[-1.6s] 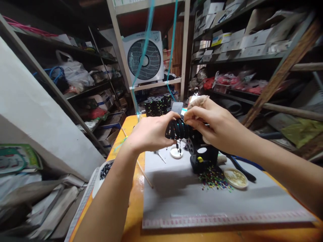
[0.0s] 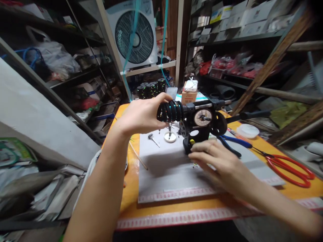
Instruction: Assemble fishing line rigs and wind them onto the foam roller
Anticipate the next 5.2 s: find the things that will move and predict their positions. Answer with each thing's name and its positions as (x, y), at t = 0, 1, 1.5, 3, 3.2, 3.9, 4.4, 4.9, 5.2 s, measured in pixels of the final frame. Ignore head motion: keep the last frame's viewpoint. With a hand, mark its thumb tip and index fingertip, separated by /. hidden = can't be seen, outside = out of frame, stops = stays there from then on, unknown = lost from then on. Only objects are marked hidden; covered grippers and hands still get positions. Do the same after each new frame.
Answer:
black foam roller with fishing rigs: (163, 112) (163, 113) (163, 113) (162, 112) (160, 113) (158, 114) (157, 112) (152, 112) (153, 112)
left hand: (166, 123)/(170, 102) (165, 122)/(172, 101) (165, 121)/(171, 101) (165, 123)/(168, 99) (163, 124)/(161, 103) (162, 123)/(159, 105) (163, 121)/(161, 106) stops
right hand: (199, 159)/(190, 157) (182, 100)/(177, 107) (182, 101)/(178, 107) (191, 125)/(178, 109) (205, 152)/(197, 150) (196, 166)/(194, 169) (190, 127)/(188, 127) (162, 102)/(163, 100) (164, 102)/(165, 99)

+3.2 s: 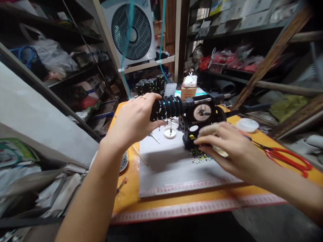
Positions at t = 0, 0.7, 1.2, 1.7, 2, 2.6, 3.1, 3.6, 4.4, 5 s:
black foam roller with fishing rigs: (159, 109) (158, 110) (157, 107) (152, 108) (152, 108) (156, 111) stops
left hand: (163, 120)/(160, 99) (161, 119)/(158, 101) (163, 117)/(160, 102) (162, 116)/(159, 104) (163, 116)/(159, 104) (163, 121)/(158, 103) (161, 118)/(158, 103) (161, 116)/(158, 104) (146, 121)/(161, 94) (148, 116)/(151, 91)
right hand: (204, 147)/(197, 145) (196, 161)/(194, 164) (190, 121)/(187, 122) (161, 97)/(162, 95) (163, 97)/(164, 94) (165, 103)/(166, 100) (167, 106)/(165, 109) (174, 122)/(161, 124) (197, 163)/(198, 164) (202, 157)/(199, 159)

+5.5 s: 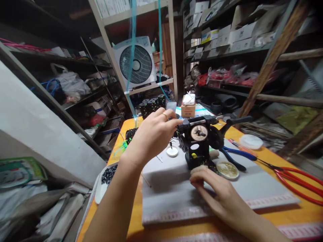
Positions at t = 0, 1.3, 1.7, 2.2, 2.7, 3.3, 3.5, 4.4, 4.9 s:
black foam roller with fishing rigs: (154, 132) (163, 132) (163, 131) (166, 128) (167, 133) (160, 132) (157, 133) stops
left hand: (176, 126)/(182, 126) (180, 127)/(177, 130) (180, 128)/(179, 129) (175, 123)/(179, 127) (176, 130)/(179, 133) (158, 142)/(162, 121) (158, 141)/(161, 119) (158, 143)/(156, 122) (159, 140)/(154, 125)
right hand: (200, 183)/(195, 187) (200, 187)/(196, 191) (200, 186)/(195, 191) (200, 186)/(195, 191) (199, 186)/(195, 190) (204, 186)/(197, 182) (209, 175)/(203, 171) (189, 184)/(182, 191) (185, 168)/(177, 162)

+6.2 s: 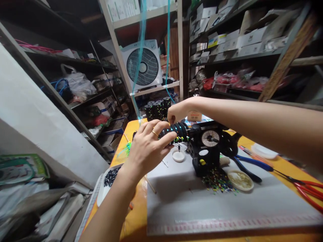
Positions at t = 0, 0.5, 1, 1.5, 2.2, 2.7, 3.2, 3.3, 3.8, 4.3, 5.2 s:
left hand: (172, 143)/(174, 137) (174, 144)/(174, 138) (175, 143)/(174, 139) (173, 142)/(175, 133) (160, 141)/(167, 132) (161, 146)/(163, 121) (161, 143)/(164, 125) (162, 144)/(165, 127) (168, 142)/(167, 126) (166, 145)/(166, 122) (166, 147)/(162, 127)
right hand: (174, 126)/(173, 125) (175, 126)/(173, 126) (174, 127)/(172, 127) (169, 116)/(167, 119) (175, 111)/(171, 115) (184, 142)/(183, 140) (186, 153)/(177, 150) (190, 156)/(179, 152) (193, 150)/(181, 142) (196, 151)/(187, 141) (193, 189)/(190, 194)

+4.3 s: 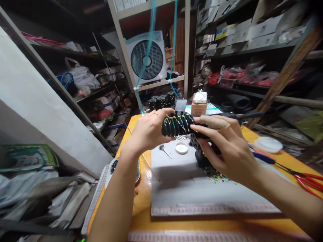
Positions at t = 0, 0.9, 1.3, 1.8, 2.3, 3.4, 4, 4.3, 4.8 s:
black foam roller with fishing rigs: (170, 126) (170, 127) (166, 128) (166, 128) (167, 128) (166, 128) (177, 127) (176, 126) (173, 127)
left hand: (171, 136)/(172, 114) (171, 138)/(168, 119) (172, 137)/(168, 121) (173, 136)/(168, 120) (171, 137)/(166, 120) (169, 135)/(168, 119) (172, 133)/(178, 121) (171, 133)/(176, 122) (174, 134)/(176, 118)
right hand: (201, 141)/(192, 131) (195, 177)/(193, 182) (178, 121)/(177, 123) (172, 120)/(173, 123) (173, 123)/(172, 126) (184, 138)/(173, 127) (217, 180)/(216, 182) (211, 177)/(211, 180) (210, 172)/(208, 175)

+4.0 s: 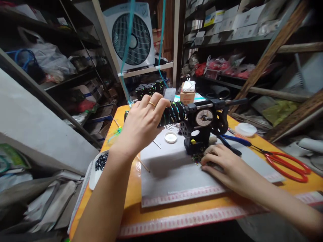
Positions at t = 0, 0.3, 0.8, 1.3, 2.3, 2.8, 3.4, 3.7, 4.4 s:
black foam roller with fishing rigs: (167, 115) (166, 114) (162, 115) (161, 116) (161, 117) (161, 117) (164, 116) (162, 116) (158, 118)
left hand: (161, 123)/(168, 108) (160, 123)/(166, 109) (163, 123)/(165, 105) (164, 124)/(166, 106) (161, 125)/(163, 106) (160, 123)/(164, 107) (161, 123)/(164, 106) (162, 125)/(164, 106) (177, 123)/(178, 100)
right hand: (203, 165)/(203, 167) (198, 163)/(198, 166) (199, 159)/(197, 162) (184, 107)/(180, 110) (180, 112)/(177, 117) (178, 119)/(173, 126) (204, 150)/(189, 151) (198, 159)/(198, 164) (192, 167)/(189, 169)

